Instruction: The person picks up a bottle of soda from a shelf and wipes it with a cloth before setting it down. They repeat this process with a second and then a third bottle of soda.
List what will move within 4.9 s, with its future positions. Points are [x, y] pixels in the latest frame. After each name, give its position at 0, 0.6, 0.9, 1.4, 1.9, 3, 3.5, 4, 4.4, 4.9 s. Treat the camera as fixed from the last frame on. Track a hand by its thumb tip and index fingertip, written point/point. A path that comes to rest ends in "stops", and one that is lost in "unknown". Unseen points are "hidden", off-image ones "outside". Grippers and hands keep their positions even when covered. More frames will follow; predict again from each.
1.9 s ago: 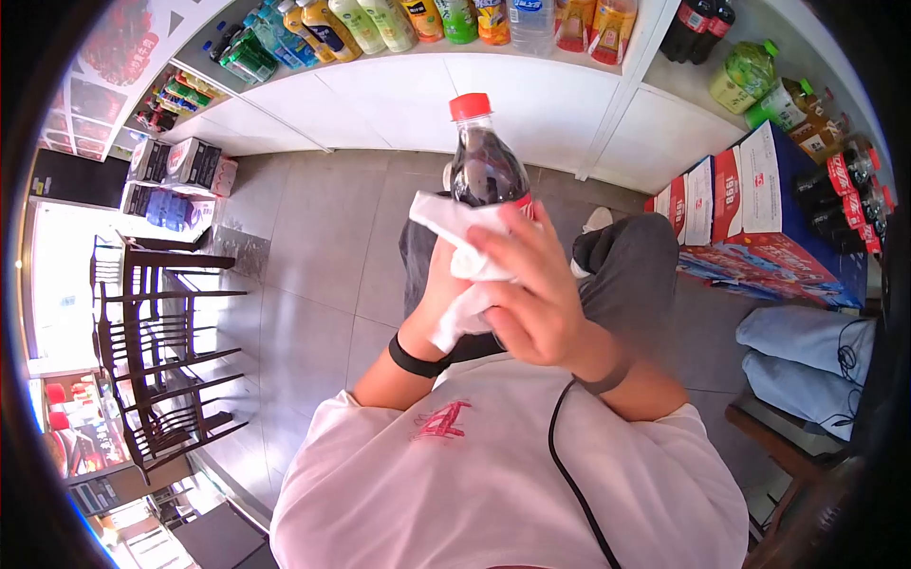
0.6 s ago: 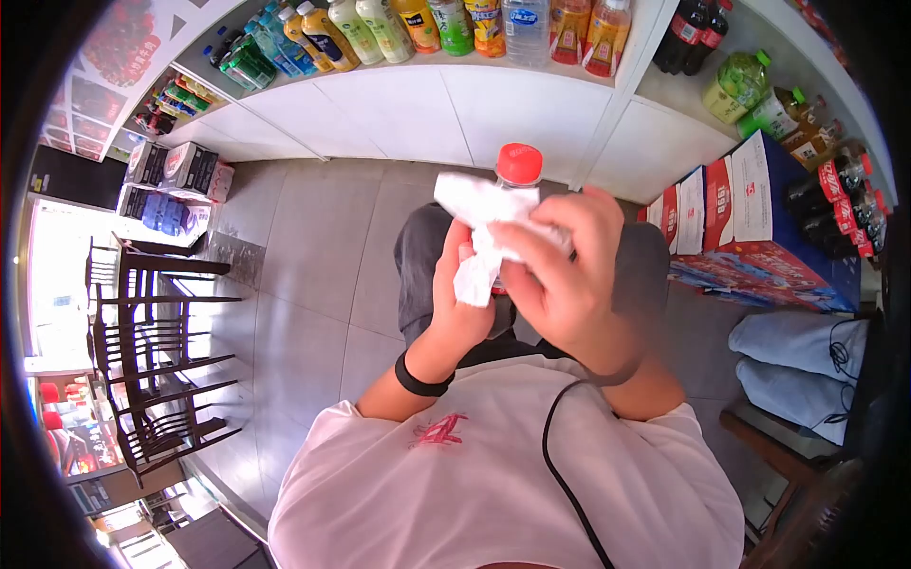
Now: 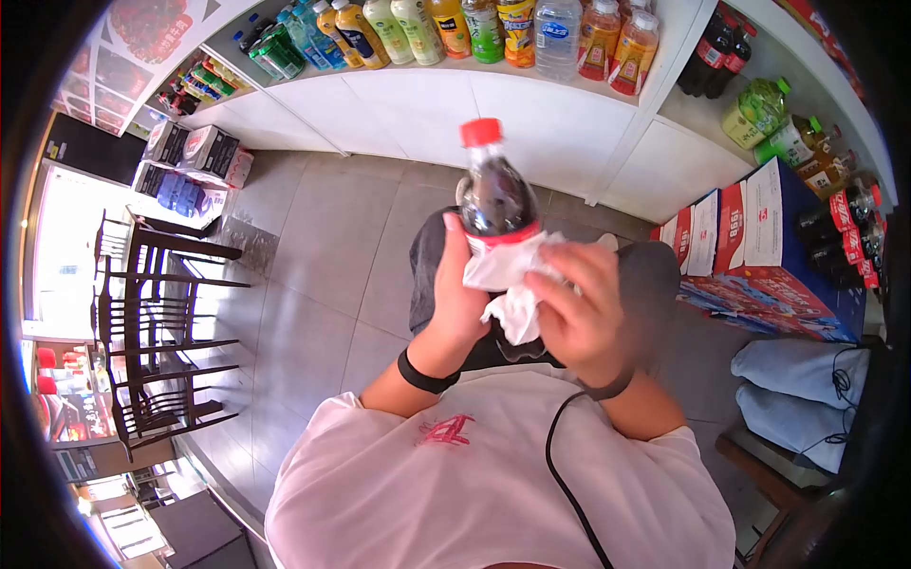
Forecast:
cola bottle with red cap and label: [503, 228] [483, 231] [452, 211] [463, 213] [442, 230] [512, 257] [480, 211] [485, 212] [541, 250] [496, 214]
crumpled white wiping cloth: [510, 277] [492, 241] [483, 301] [500, 329] [540, 291] [513, 180] [480, 303] [499, 351] [544, 162] [492, 323]
left hand: [441, 218]/[508, 211] [420, 218]/[482, 196] [391, 198]/[468, 188] [401, 195]/[480, 183] [374, 202]/[455, 165] [463, 210]/[504, 184] [419, 186]/[493, 170] [424, 179]/[492, 173] [497, 206]/[525, 186] [436, 180]/[474, 159]
right hand: [536, 294]/[532, 273] [519, 259]/[512, 235] [503, 317]/[498, 299] [503, 348]/[517, 323] [534, 313]/[538, 289] [543, 222]/[538, 178] [514, 333]/[498, 303] [532, 356]/[524, 346] [580, 194]/[572, 164] [508, 344]/[498, 330]

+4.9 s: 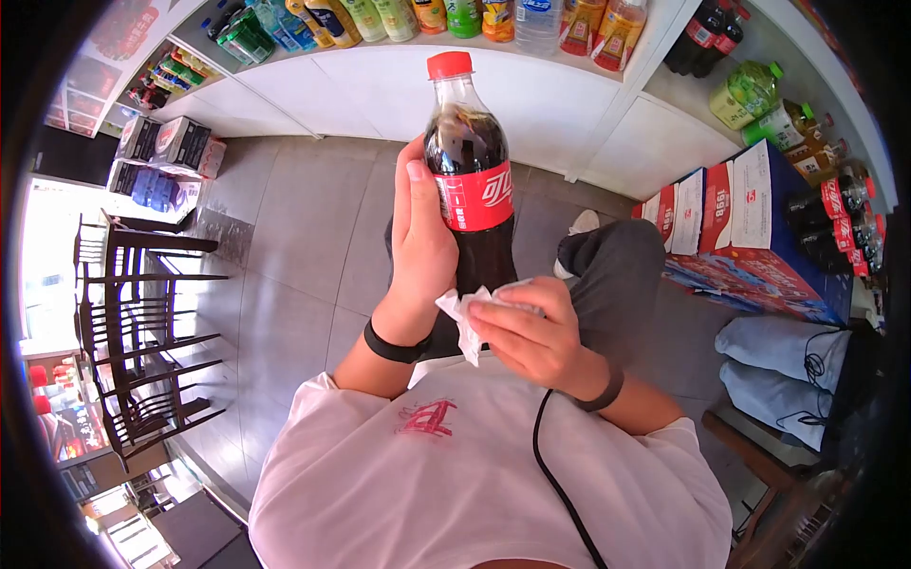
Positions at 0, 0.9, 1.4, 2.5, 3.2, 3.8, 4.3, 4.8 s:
cola bottle with red cap and label: [474, 196] [480, 224] [500, 249] [484, 187] [446, 184] [444, 197] [510, 252] [447, 186]
crumpled white wiping cloth: [473, 313] [599, 229] [518, 184] [491, 246] [501, 302] [558, 267] [523, 184] [469, 289]
left hand: [407, 162]/[449, 138] [429, 174]/[496, 163] [467, 199]/[484, 152] [490, 181]/[447, 123] [425, 177]/[378, 124] [379, 183]/[457, 153] [459, 212]/[508, 171] [370, 164]/[449, 138]
right hand: [491, 334]/[480, 320] [605, 251]/[612, 212] [551, 218]/[542, 190] [536, 279]/[527, 251] [516, 284]/[492, 271] [563, 284]/[562, 252] [565, 219]/[542, 171] [500, 310]/[478, 294]

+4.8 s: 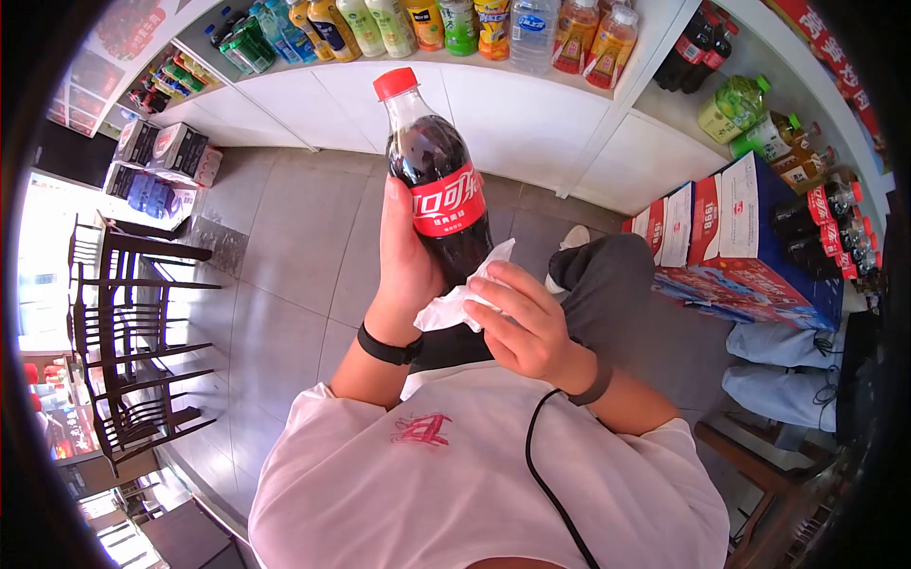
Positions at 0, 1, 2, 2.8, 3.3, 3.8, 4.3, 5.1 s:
cola bottle with red cap and label: [446, 199] [483, 202] [488, 231] [448, 208] [488, 232] [445, 202] [487, 239] [449, 215]
crumpled white wiping cloth: [464, 299] [479, 244] [517, 204] [486, 313] [496, 292] [534, 269] [497, 213] [489, 307]
left hand: [372, 177]/[447, 154] [427, 173]/[480, 163] [434, 181]/[497, 177] [367, 190]/[440, 140] [449, 239]/[468, 162] [376, 180]/[463, 163] [423, 194]/[485, 169] [352, 210]/[466, 153]
right hand: [494, 319]/[473, 303] [510, 269]/[501, 249] [543, 229]/[533, 203] [522, 274]/[489, 276] [523, 264]/[496, 255] [560, 268]/[539, 251] [526, 240]/[510, 213] [530, 263]/[486, 265]

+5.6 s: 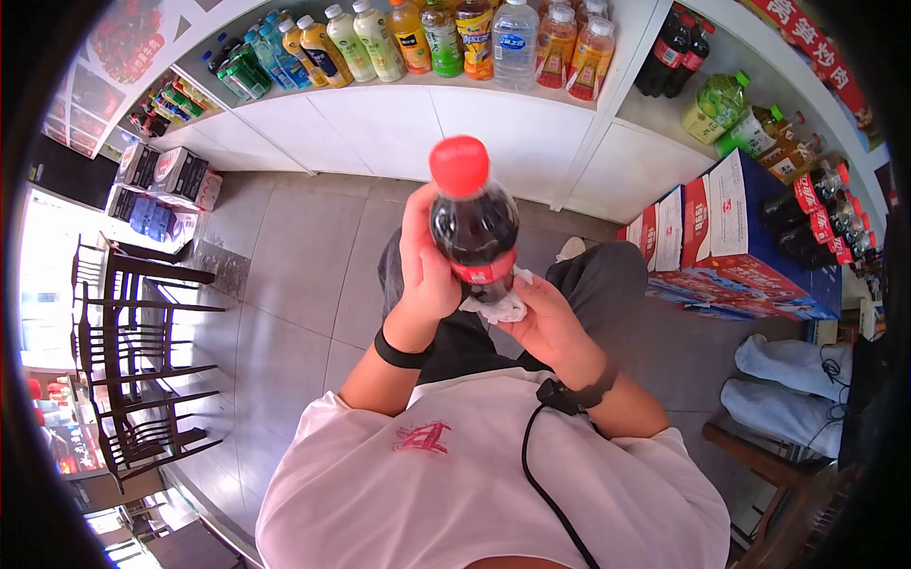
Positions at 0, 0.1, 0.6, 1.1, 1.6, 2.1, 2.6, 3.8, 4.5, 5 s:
cola bottle with red cap and label: [480, 249] [475, 233] [453, 236] [486, 248] [439, 219] [551, 253] [716, 258] [841, 264] [839, 255] [839, 255]
crumpled white wiping cloth: [501, 303] [506, 293] [562, 228] [475, 236] [501, 305] [553, 288] [695, 289] [821, 283] [815, 292] [692, 103]
left hand: [424, 250]/[451, 180] [437, 237]/[447, 179] [415, 219]/[470, 188] [452, 230]/[491, 188] [360, 213]/[425, 152] [529, 278]/[503, 176] [545, 279]/[544, 208] [459, 249]/[454, 237] [459, 248]/[453, 238] [461, 242]/[453, 237]
right hand: [520, 274]/[496, 269] [524, 271]/[503, 265] [588, 226]/[572, 212] [499, 272]/[483, 243] [506, 327]/[499, 312] [521, 301]/[549, 251] [667, 282]/[690, 257] [820, 266]/[825, 267] [826, 283]/[825, 282] [705, 84]/[713, 74]

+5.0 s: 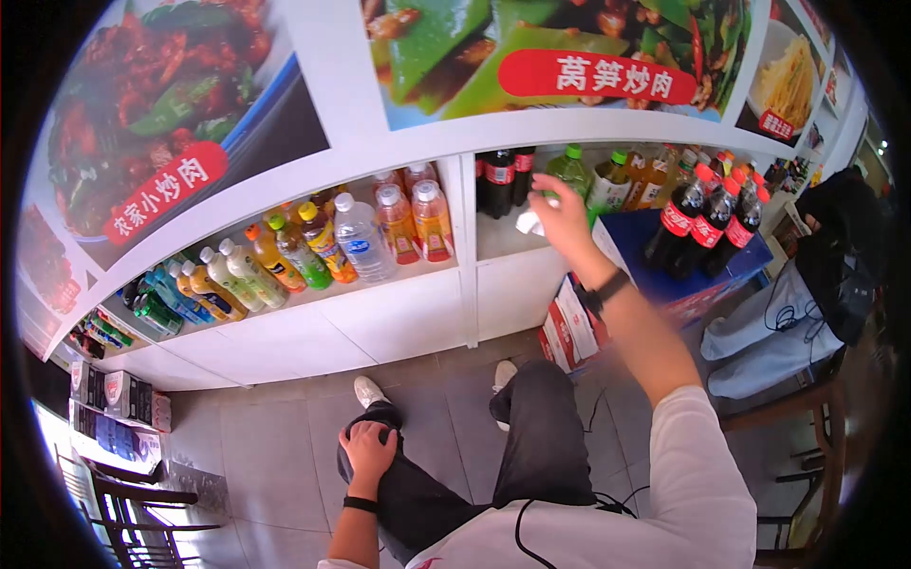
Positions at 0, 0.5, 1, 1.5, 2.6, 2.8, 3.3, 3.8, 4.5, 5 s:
cola bottle with red cap and label: [498, 176] [498, 182] [542, 293] [455, 482] [420, 453] [400, 442] [377, 445] [358, 448] [354, 448] [399, 442]
crumpled white wiping cloth: [531, 222] [550, 243] [576, 276] [507, 465] [398, 463] [409, 479] [425, 509] [439, 488] [448, 485] [451, 463]
left hand: [394, 433]/[385, 431] [401, 427]/[392, 425] [433, 427]/[431, 418] [468, 531]/[460, 471] [373, 466]/[405, 433] [330, 463]/[385, 426] [313, 458]/[373, 429] [294, 478]/[349, 424] [303, 484]/[358, 431] [356, 477]/[368, 423]
right hand: [535, 196]/[540, 178] [498, 141]/[504, 126] [557, 256]/[556, 226] [507, 475]/[493, 426] [417, 489]/[399, 482] [415, 510]/[405, 502] [434, 532]/[423, 533] [446, 460]/[411, 470] [447, 468]/[426, 466] [452, 444]/[419, 450]

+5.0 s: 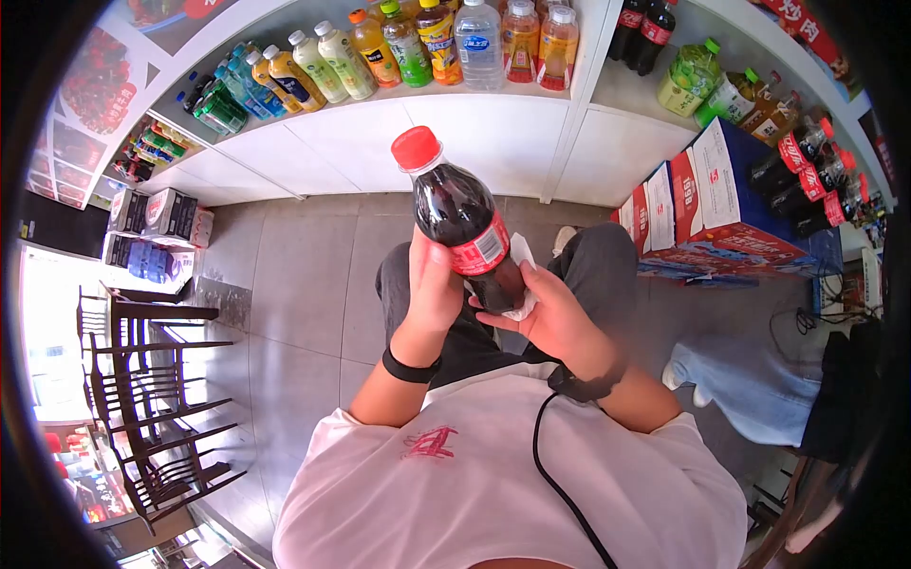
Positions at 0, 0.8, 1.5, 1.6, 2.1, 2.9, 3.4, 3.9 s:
cola bottle with red cap and label: [473, 239] [521, 272] [438, 241] [429, 239] [446, 220] [506, 265] [441, 231] [453, 216]
crumpled white wiping cloth: [521, 282] [509, 215] [490, 325] [505, 318] [528, 303] [509, 238] [511, 321] [518, 303]
left hand: [424, 249]/[452, 199] [490, 264]/[497, 202] [358, 217]/[449, 204] [343, 223]/[439, 199] [354, 214]/[427, 166] [469, 225]/[496, 205] [347, 209]/[443, 186] [360, 194]/[443, 168]
right hand: [531, 257]/[489, 258] [532, 238]/[539, 190] [495, 346]/[477, 337] [503, 342]/[489, 334] [515, 320]/[510, 306] [534, 256]/[536, 215] [517, 337]/[509, 317] [516, 327]/[517, 302]

